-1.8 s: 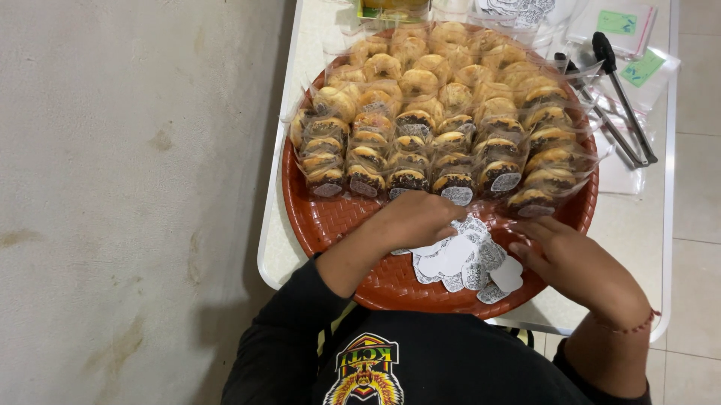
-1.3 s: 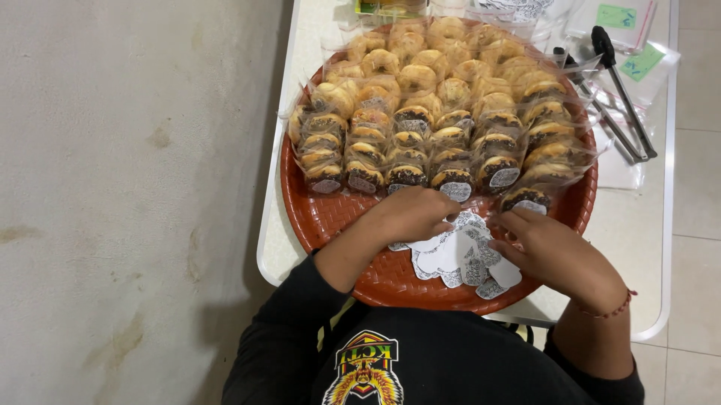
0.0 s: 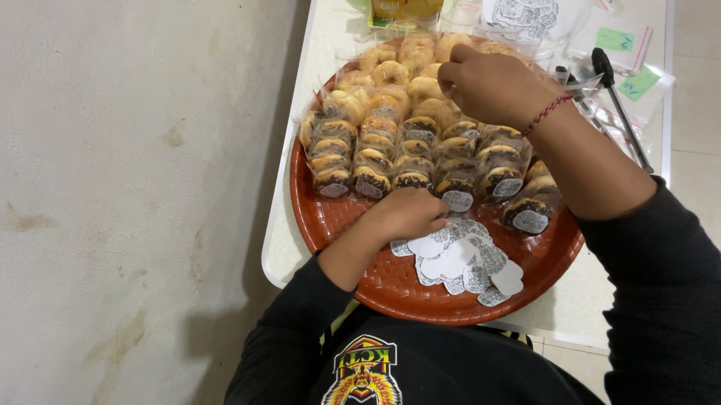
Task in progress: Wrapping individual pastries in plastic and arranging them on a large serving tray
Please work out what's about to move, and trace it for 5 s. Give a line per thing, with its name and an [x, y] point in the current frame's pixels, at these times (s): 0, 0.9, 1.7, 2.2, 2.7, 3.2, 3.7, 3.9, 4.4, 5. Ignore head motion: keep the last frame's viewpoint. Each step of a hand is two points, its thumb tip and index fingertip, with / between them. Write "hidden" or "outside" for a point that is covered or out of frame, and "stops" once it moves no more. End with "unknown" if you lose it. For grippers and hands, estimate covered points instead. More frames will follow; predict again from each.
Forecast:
plain golden pastry in clear bag: [455, 111] [480, 103] [436, 224] [411, 206] [411, 207] [417, 210] [418, 210] [417, 204] [418, 214] [422, 220]
left hand: [451, 226]/[430, 227] [449, 215]/[435, 210] [441, 243]/[441, 213] [419, 221]/[414, 198] [416, 217]/[410, 194] [417, 220]/[418, 201] [417, 220]/[417, 199] [419, 221]/[411, 182] [411, 228]/[427, 193] [414, 232]/[419, 179]
right hand: [450, 87]/[451, 92] [528, 82]/[525, 75] [469, 220]/[468, 214] [447, 240]/[443, 234] [424, 264]/[419, 238] [427, 265]/[421, 241] [431, 251]/[423, 242] [431, 247]/[423, 238] [470, 193]/[469, 187] [465, 205]/[463, 196]

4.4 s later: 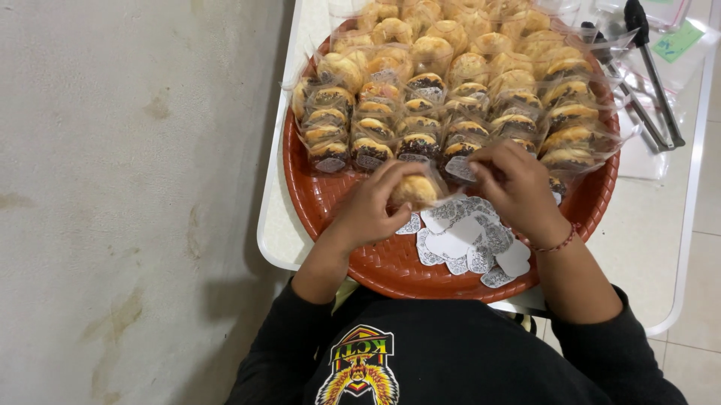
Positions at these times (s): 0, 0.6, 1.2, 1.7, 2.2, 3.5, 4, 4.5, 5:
plain golden pastry in clear bag: [415, 192] [420, 199] [419, 203] [420, 203] [423, 203] [428, 198] stops
white printed paper label: hidden [448, 182] [477, 171] [459, 182] [451, 192] [439, 198] [434, 197] stops
left hand: [407, 207]/[424, 169] [410, 212]/[416, 154] [411, 213]/[418, 157] [412, 212]/[420, 159] [415, 213]/[423, 160] [423, 210]/[420, 155] stops
right hand: [472, 169]/[471, 162] [466, 183]/[464, 172] [472, 179]/[463, 153] [467, 188]/[470, 175] [468, 194]/[463, 174] [473, 179]/[450, 178] [466, 188]/[445, 180] [469, 190]/[448, 173] [464, 196]/[445, 181]

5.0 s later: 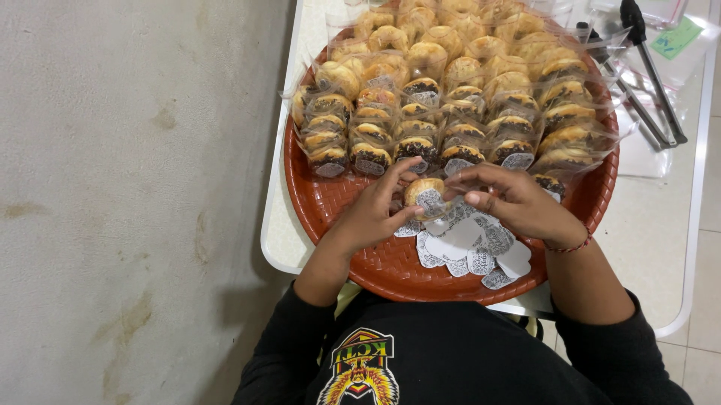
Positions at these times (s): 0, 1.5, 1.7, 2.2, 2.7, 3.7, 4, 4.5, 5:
plain golden pastry in clear bag: [426, 198] [459, 20] [442, 25] [432, 48] [430, 60] [429, 77] stops
white printed paper label: [430, 204] [459, 31] [443, 36] [432, 57] [435, 70] hidden hidden hidden hidden
left hand: [420, 212]/[417, 160] [424, 98]/[429, 57] [425, 101]/[434, 72] [422, 99]/[435, 71] [424, 99]/[435, 72] [410, 90]/[420, 52] [413, 84]/[419, 72] [409, 85]/[418, 76] [447, 206]/[439, 209]
right hand: [463, 199]/[444, 184] [482, 27]/outside [464, 29]/[461, 5] [456, 46]/[459, 40] [456, 50]/[462, 49] [440, 67]/[440, 37] [454, 83]/[424, 72] [453, 85]/[460, 81] [433, 43]/[443, 35]

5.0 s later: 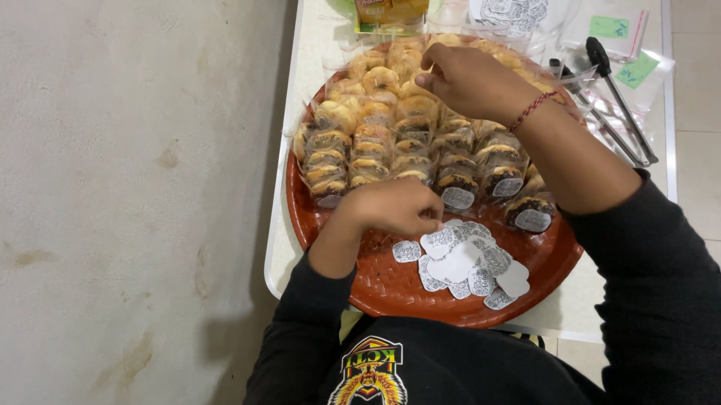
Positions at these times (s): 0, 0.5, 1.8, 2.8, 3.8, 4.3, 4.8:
plain golden pastry in clear bag: [447, 108] [447, 108] [447, 108] [447, 108] [456, 97] [507, 108] [431, 230]
left hand: [441, 227]/[433, 230] [423, 221]/[416, 233] [432, 228]/[423, 226] [441, 214]/[418, 225] [464, 223]/[463, 218] [446, 217]/[444, 219] [444, 257]/[441, 205]
right hand: [418, 78]/[427, 70] [427, 102]/[422, 98] [437, 185]/[437, 185] [493, 75]/[489, 71] [472, 76]/[474, 76] [565, 80]/[571, 81] [450, 223]/[449, 220]

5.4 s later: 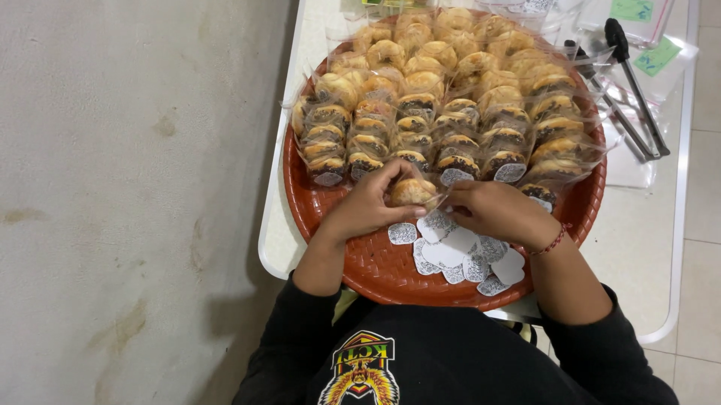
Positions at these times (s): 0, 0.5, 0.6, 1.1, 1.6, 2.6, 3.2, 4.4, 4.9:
plain golden pastry in clear bag: [413, 195] [415, 198] [416, 198] [414, 194] [419, 197] [426, 205] [421, 193] [426, 196] [451, 193]
white printed paper label: hidden hidden hidden [463, 196] [471, 175] [440, 206] [433, 190] hidden [452, 204]
left hand: [424, 216]/[419, 181] [427, 221]/[422, 187] [428, 221]/[422, 185] [426, 217]/[427, 181] [426, 216]/[426, 176] [433, 218]/[437, 180] [425, 201]/[425, 168] [427, 214]/[426, 165] [451, 219]/[436, 172]
right hand: [449, 217]/[448, 211] [443, 225]/[455, 217] [448, 222]/[451, 213] [459, 204]/[449, 197] [478, 171]/[461, 148] [460, 205]/[458, 167] [497, 161]/[456, 177] [455, 229]/[459, 153] [468, 217]/[453, 162]

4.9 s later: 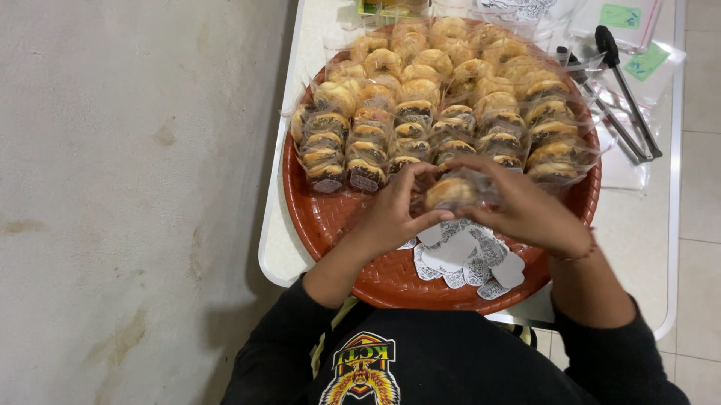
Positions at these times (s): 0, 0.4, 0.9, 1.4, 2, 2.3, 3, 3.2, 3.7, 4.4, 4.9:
plain golden pastry in clear bag: [449, 195] [526, 60] [477, 55] [465, 76] [457, 82] [456, 85] [455, 92] stops
plain golden pastry in clear bag: [493, 89] [493, 89] [493, 89] [493, 89] [493, 89] [493, 89] [493, 89] [493, 89] [493, 89] [506, 82] [523, 46]
white printed paper label: [451, 206] [519, 75] [465, 70] [464, 87] [458, 96] [457, 98] hidden hidden hidden hidden hidden
left hand: [450, 220]/[434, 174] [477, 222]/[470, 190] [478, 223]/[473, 206] [477, 219]/[474, 202] [476, 218]/[472, 206] [476, 218]/[472, 204] [474, 218]/[471, 202] [472, 215]/[470, 200] [473, 214]/[466, 206] [472, 215]/[468, 203] [471, 213]/[461, 208]
right hand: [466, 218]/[451, 164] [551, 70]/[548, 38] [486, 67]/[493, 48] [486, 67]/[478, 62] [464, 81]/[457, 70] [467, 74]/[452, 72] [467, 81]/[458, 62] [470, 77]/[456, 74] [509, 55]/[514, 44] [521, 63]/[518, 64] [556, 24]/[562, 27]

